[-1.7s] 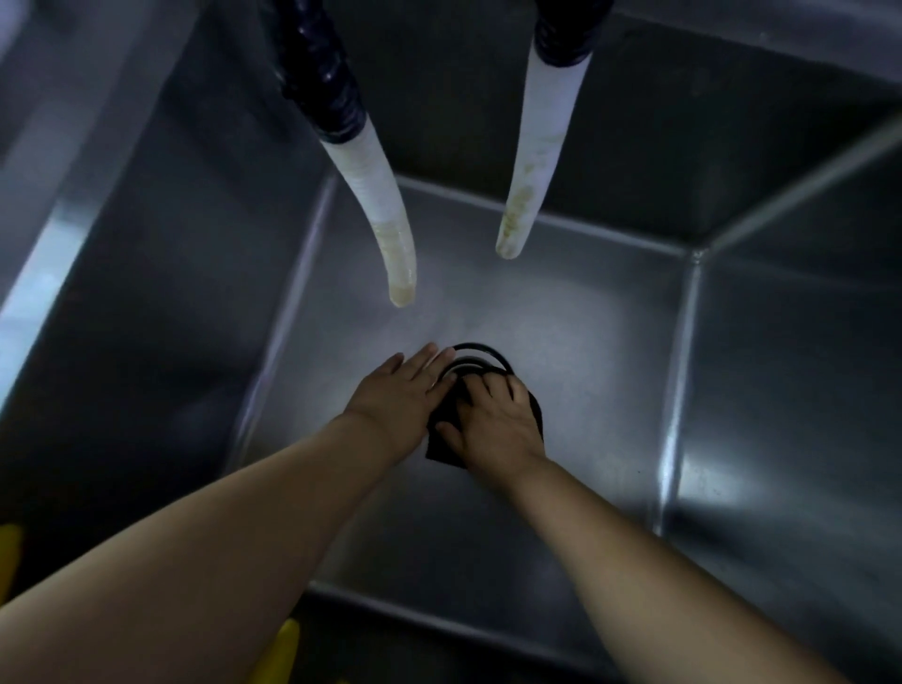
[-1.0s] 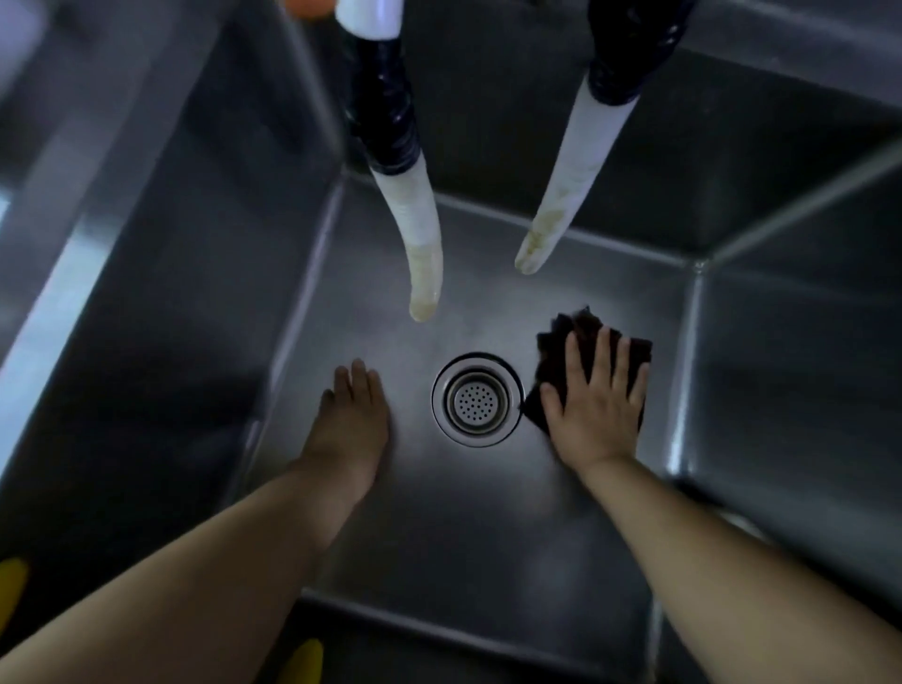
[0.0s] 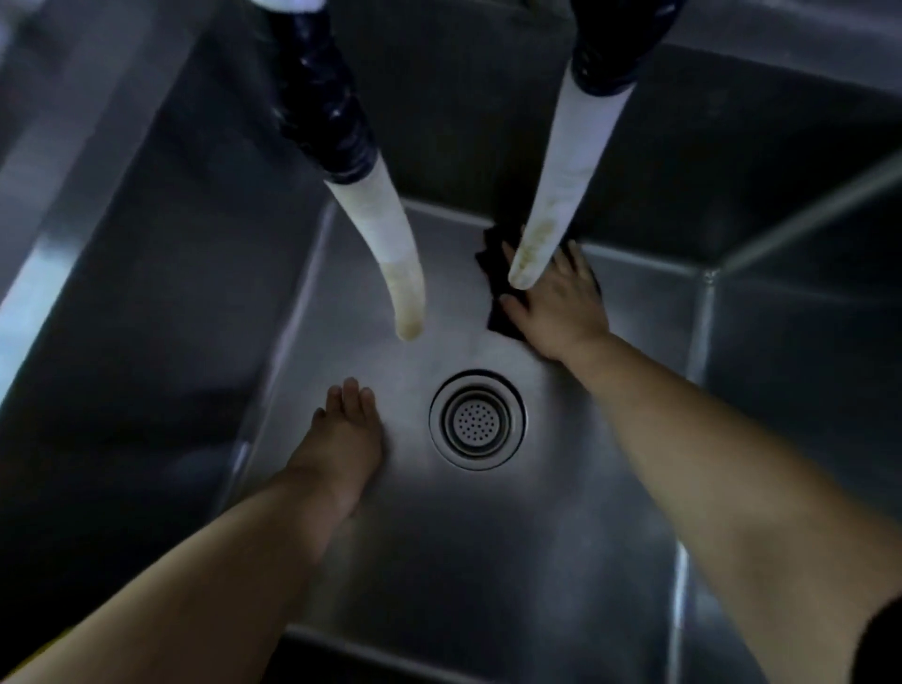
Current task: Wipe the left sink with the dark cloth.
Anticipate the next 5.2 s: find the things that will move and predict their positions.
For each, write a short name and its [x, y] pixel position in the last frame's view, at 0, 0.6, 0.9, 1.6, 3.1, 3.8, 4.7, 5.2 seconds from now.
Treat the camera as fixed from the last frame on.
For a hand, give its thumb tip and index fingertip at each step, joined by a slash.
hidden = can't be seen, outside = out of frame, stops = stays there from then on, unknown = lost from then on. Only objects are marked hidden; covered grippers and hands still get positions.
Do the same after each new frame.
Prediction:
dark brown cloth: [528, 282] [627, 468] [620, 550] [611, 411] [550, 474] [407, 312] [374, 559] [549, 447]
left hand: [341, 484]/[358, 382] [362, 499]/[353, 386] [415, 475]/[393, 456] [291, 511]/[280, 446] [272, 447]/[271, 391] [262, 437]/[260, 391] [283, 464]/[296, 412] [294, 468]/[304, 419]
right hand: [504, 295]/[509, 243] [584, 485]/[620, 436] [563, 559]/[612, 506] [561, 432]/[580, 372] [510, 502]/[532, 437] [372, 334]/[386, 279] [365, 624]/[334, 561] [528, 485]/[519, 415]

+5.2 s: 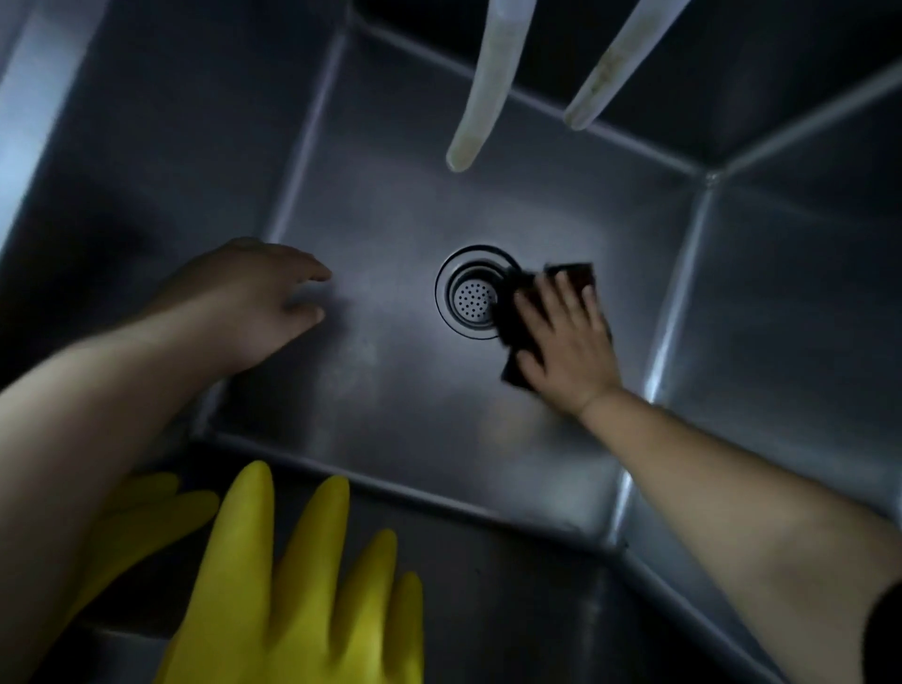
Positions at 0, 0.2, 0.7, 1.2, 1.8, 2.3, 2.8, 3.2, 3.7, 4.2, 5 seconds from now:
dark brown cloth: [547, 322] [602, 307] [467, 424] [484, 543] [655, 528] [685, 295] [628, 298] [556, 184] [406, 108] [655, 210] [549, 464]
left hand: [320, 304]/[327, 261] [323, 302]/[330, 259] [329, 304]/[339, 262] [328, 314]/[337, 274] [328, 321]/[340, 283] [316, 335]/[326, 294] [330, 335]/[342, 292] [335, 308]/[342, 248] [333, 292]/[340, 231] [325, 309]/[332, 254] [347, 337]/[371, 319]
right hand: [523, 354]/[522, 292] [559, 323]/[598, 281] [460, 450]/[434, 429] [496, 550]/[474, 509] [610, 540]/[602, 525] [679, 302]/[672, 282] [599, 304]/[647, 275] [502, 187]/[555, 152] [385, 132]/[379, 78] [621, 220]/[659, 180] [564, 486]/[534, 433]

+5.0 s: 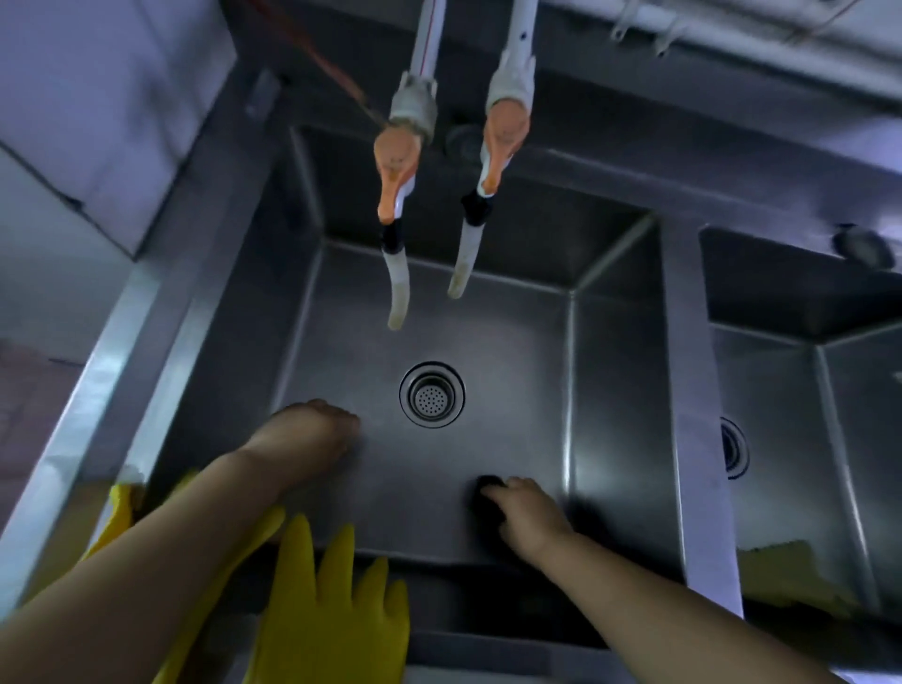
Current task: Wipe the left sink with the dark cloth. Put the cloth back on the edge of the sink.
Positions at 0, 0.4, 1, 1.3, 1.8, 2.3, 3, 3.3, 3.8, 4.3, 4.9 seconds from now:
dark brown cloth: [492, 505] [545, 521] [706, 583] [802, 676] outside outside outside outside outside outside outside
left hand: [339, 434]/[353, 421] [389, 448]/[411, 418] [721, 644]/[650, 581] [754, 584]/[746, 601] outside outside outside outside outside outside outside
right hand: [504, 519]/[479, 485] [543, 503]/[568, 443] [732, 563]/[747, 477] outside outside outside outside outside outside outside outside

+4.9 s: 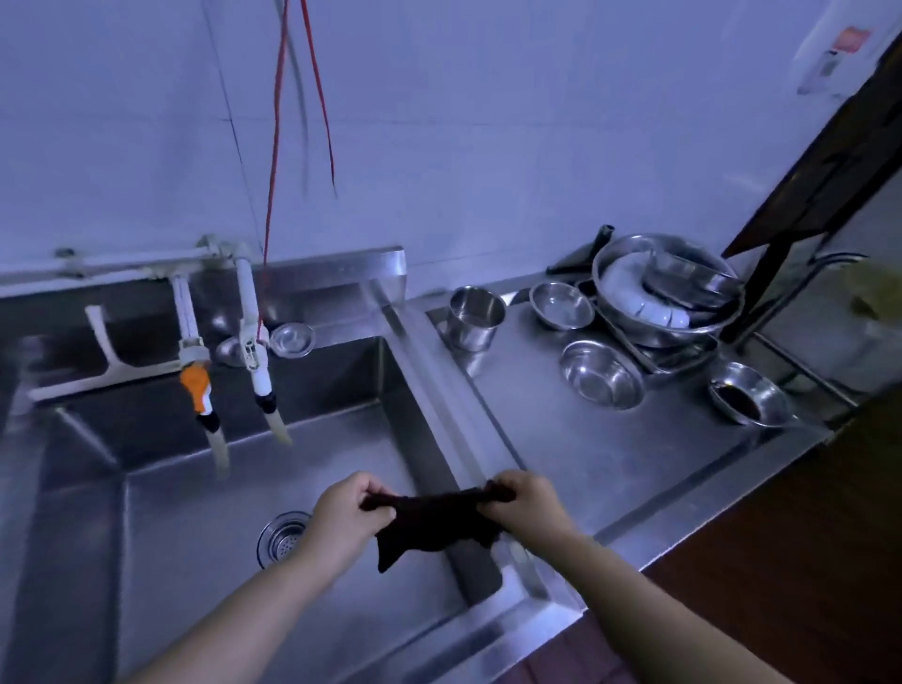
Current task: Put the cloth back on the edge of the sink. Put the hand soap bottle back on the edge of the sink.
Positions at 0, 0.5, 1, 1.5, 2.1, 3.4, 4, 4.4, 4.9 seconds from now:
dark brown cloth: [435, 522] [436, 359] [444, 406] [452, 423] [446, 428] stops
white hand soap bottle with pink pump: outside outside outside outside outside outside [353, 463] [363, 341] [334, 300]
left hand: [387, 518]/[389, 507] [402, 365]/[408, 355] [418, 435]/[427, 427] [422, 463]/[439, 455] [314, 512]/[322, 498] outside [149, 551]/[163, 537] [247, 465]/[258, 458] [265, 462]/[272, 454]
right hand: [486, 511]/[491, 510] [475, 347]/[471, 348] [493, 413]/[476, 410] [490, 422]/[473, 424] [382, 442]/[361, 453] outside [329, 426]/[342, 419] [361, 307]/[371, 303] [331, 267]/[337, 265]

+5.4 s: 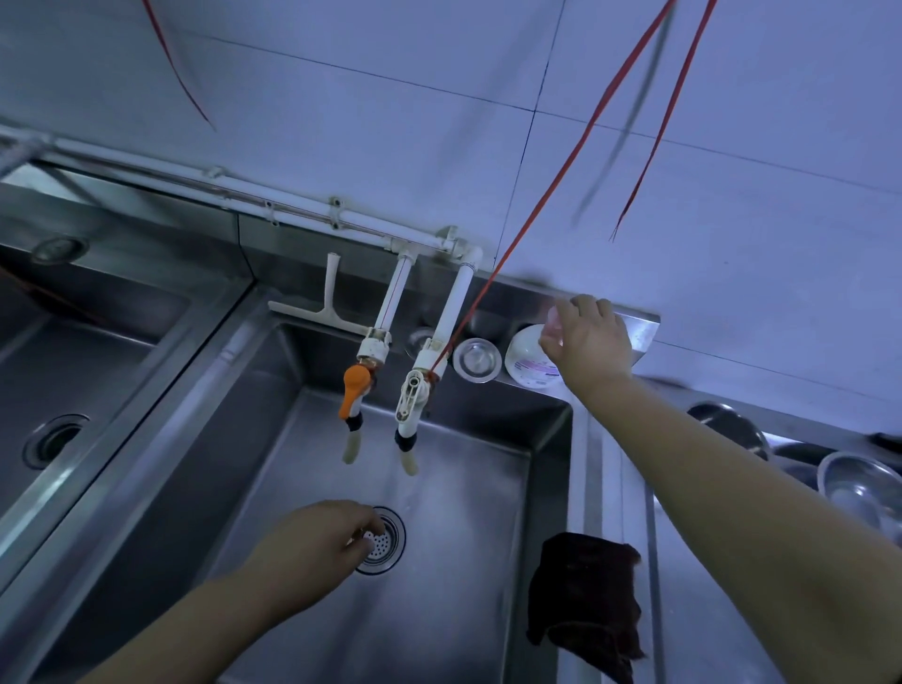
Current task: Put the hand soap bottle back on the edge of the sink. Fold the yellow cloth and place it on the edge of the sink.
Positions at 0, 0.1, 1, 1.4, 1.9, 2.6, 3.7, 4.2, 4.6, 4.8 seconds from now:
left hand: [376, 528]/[390, 517] [373, 531]/[387, 520] outside outside outside outside outside outside outside outside
right hand: [555, 329]/[565, 312] [550, 347]/[556, 329] outside outside outside outside outside outside outside outside

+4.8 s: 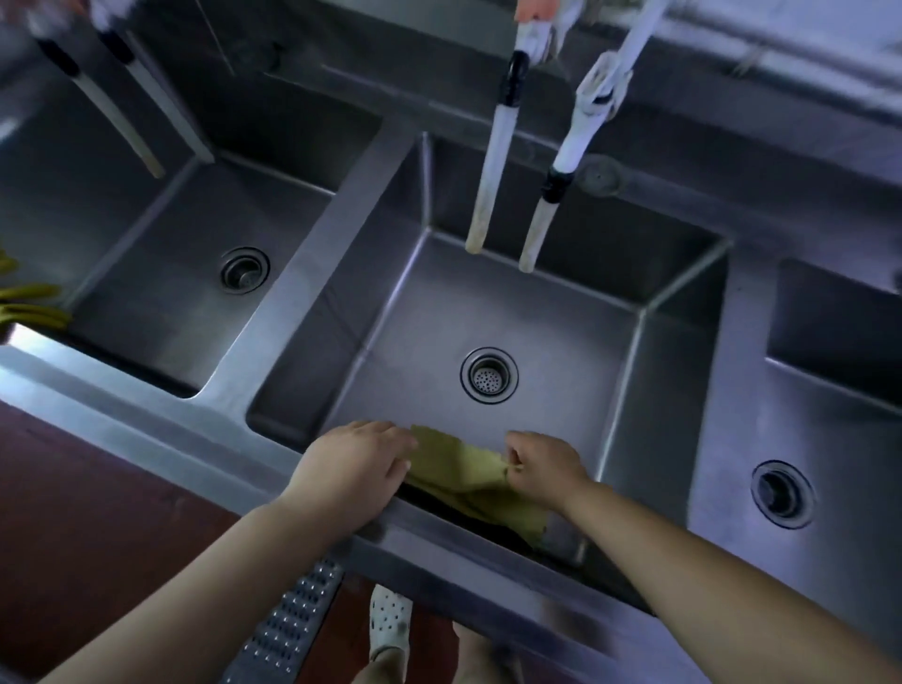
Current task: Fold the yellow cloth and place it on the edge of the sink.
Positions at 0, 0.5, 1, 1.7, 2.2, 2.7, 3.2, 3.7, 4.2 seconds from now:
yellow cloth: [472, 479] [560, 509] [577, 668] [513, 682] [475, 669] [483, 620] [464, 599] [525, 652] outside
left hand: [403, 456]/[418, 442] [535, 482]/[561, 448] [634, 631]/[678, 600] [386, 662]/[388, 664] [360, 683]/[401, 616] [406, 547]/[398, 547] [371, 530]/[400, 475] [431, 625]/[432, 562] outside
right hand: [511, 468]/[517, 465] [622, 470]/[601, 468] [788, 624]/[778, 622] outside outside [629, 646]/[615, 623] [514, 566]/[513, 535] [578, 657]/[568, 677] outside

